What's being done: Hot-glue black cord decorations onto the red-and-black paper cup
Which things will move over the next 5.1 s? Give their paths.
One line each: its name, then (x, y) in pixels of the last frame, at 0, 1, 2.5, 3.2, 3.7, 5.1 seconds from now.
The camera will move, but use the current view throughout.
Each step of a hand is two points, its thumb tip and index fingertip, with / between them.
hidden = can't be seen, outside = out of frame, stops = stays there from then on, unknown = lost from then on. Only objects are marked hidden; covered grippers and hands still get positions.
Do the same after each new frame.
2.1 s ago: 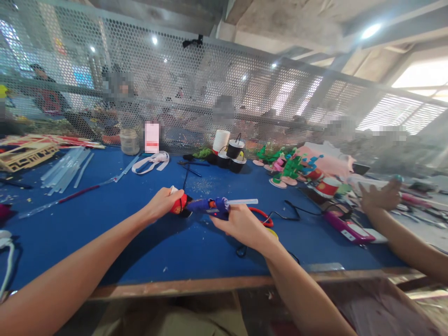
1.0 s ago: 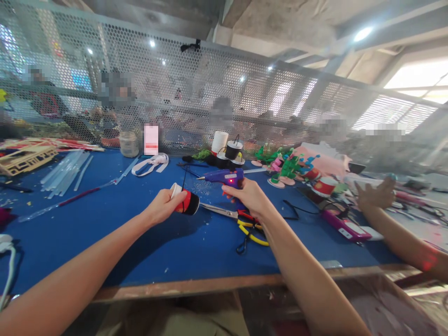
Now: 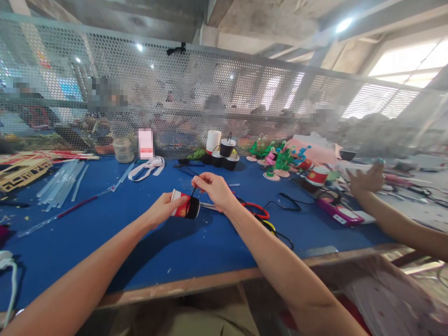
red-and-black paper cup: (186, 206) (185, 210) (194, 209) (193, 209) (177, 195) (184, 202)
black decorative cord: (193, 190) (198, 193) (198, 195) (193, 187) (189, 179) (189, 182)
left hand: (191, 199)/(185, 208) (192, 199)/(185, 206) (196, 209)/(189, 214) (195, 206)/(193, 208) (179, 184)/(176, 191) (186, 188)/(187, 200)
right hand: (192, 179)/(194, 184) (204, 172)/(206, 179) (194, 184)/(199, 192) (189, 192)/(194, 198) (187, 195)/(191, 192) (193, 208)/(191, 191)

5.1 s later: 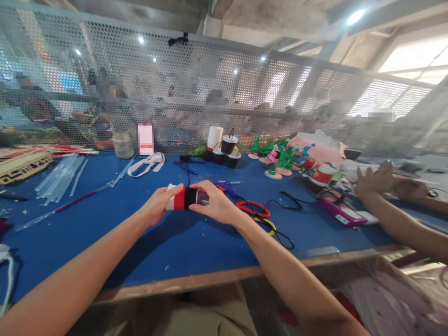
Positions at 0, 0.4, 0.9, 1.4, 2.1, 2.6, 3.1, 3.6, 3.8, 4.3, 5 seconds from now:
blue hot glue gun: (227, 189) (227, 189) (219, 182) (214, 177) (224, 171) (213, 197) (210, 201) (209, 205) (209, 206) (210, 200) (211, 202)
left hand: (185, 185)/(186, 196) (193, 195)/(191, 202) (190, 191)/(185, 203) (191, 194)/(185, 205) (183, 188)/(176, 202) stops
right hand: (191, 205)/(189, 188) (197, 187)/(181, 194) (208, 173)/(200, 189) (214, 172)/(209, 180) (222, 182)/(223, 182) (210, 206)/(215, 213) (208, 209)/(212, 214) (209, 211)/(214, 216) stops

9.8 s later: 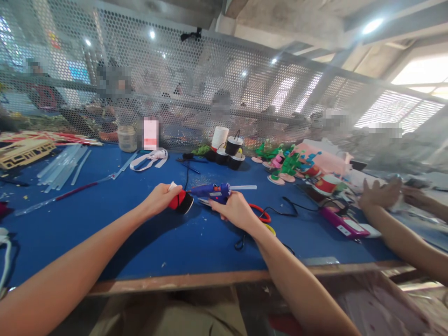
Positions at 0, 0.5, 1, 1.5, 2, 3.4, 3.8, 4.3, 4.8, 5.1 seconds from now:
red-and-black paper cup: (181, 200) (182, 198) (186, 199) (187, 201) (190, 204) (190, 202) (190, 201) (186, 189) (181, 196) (186, 202)
blue hot glue gun: (214, 191) (221, 172) (227, 185) stops
black decorative cord: (186, 179) (186, 176) (185, 176) (196, 188) (199, 188) (192, 177) (192, 176) (186, 170) (186, 177) (181, 173)
left hand: (183, 187)/(177, 201) (183, 186)/(173, 199) (187, 191)/(173, 204) (190, 190)/(181, 201) (194, 194)/(183, 204) (191, 198)/(176, 207) (190, 197)/(175, 207) (188, 192)/(187, 196) (188, 187)/(185, 193) (193, 195)/(188, 200)
right hand: (210, 202)/(218, 211) (220, 178)/(223, 185) (193, 175)/(194, 192) (198, 173)/(199, 180) (201, 173)/(202, 179) (190, 185)/(195, 192) (188, 186)/(195, 194) (198, 182)/(192, 188) (188, 193)/(186, 185) (194, 180)/(177, 190)

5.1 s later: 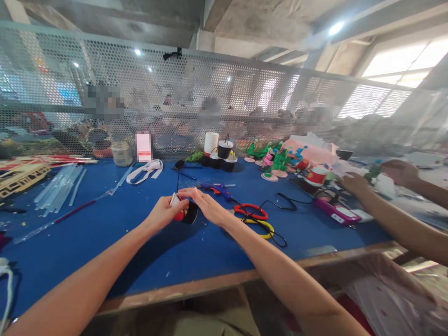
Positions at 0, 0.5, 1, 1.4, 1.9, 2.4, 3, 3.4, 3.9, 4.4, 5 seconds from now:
red-and-black paper cup: (185, 210) (181, 205) (179, 205) (176, 206) (175, 206) (174, 207) (176, 207) stops
blue hot glue gun: (221, 190) (217, 188) (218, 169) (208, 193) (204, 203) (203, 206) (203, 211) (205, 204) (207, 201) (207, 201) (208, 196)
left hand: (191, 203)/(187, 208) (183, 196)/(180, 205) (181, 195)/(177, 206) (178, 193)/(175, 205) (177, 193)/(175, 203) (177, 193)/(174, 204) (177, 194)/(174, 203) (178, 194)/(175, 204) (180, 196)/(176, 206) (180, 196)/(176, 207) (180, 197)/(181, 204)
right hand: (190, 188)/(176, 199) (220, 189)/(221, 188) (215, 182)/(217, 181) (204, 206)/(208, 211) (203, 210)/(209, 216) (203, 213)/(209, 216) (205, 217)/(210, 219) (205, 211)/(212, 215) (207, 210)/(216, 217) (206, 210)/(215, 217) (207, 206)/(215, 213)

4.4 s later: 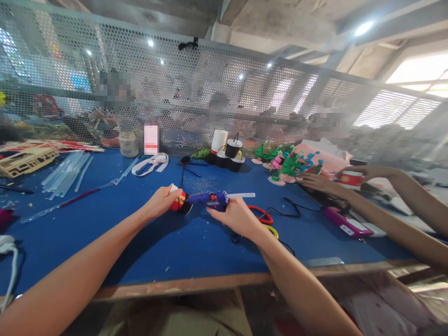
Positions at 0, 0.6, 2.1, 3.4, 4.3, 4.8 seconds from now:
blue hot glue gun: (211, 198) (213, 193) (215, 191) (206, 207) (214, 190) (212, 189)
right hand: (210, 207)/(219, 215) (211, 203)/(219, 211) (210, 200)/(217, 210) (207, 213)/(212, 218) (210, 200)/(216, 209) (208, 198)/(214, 207)

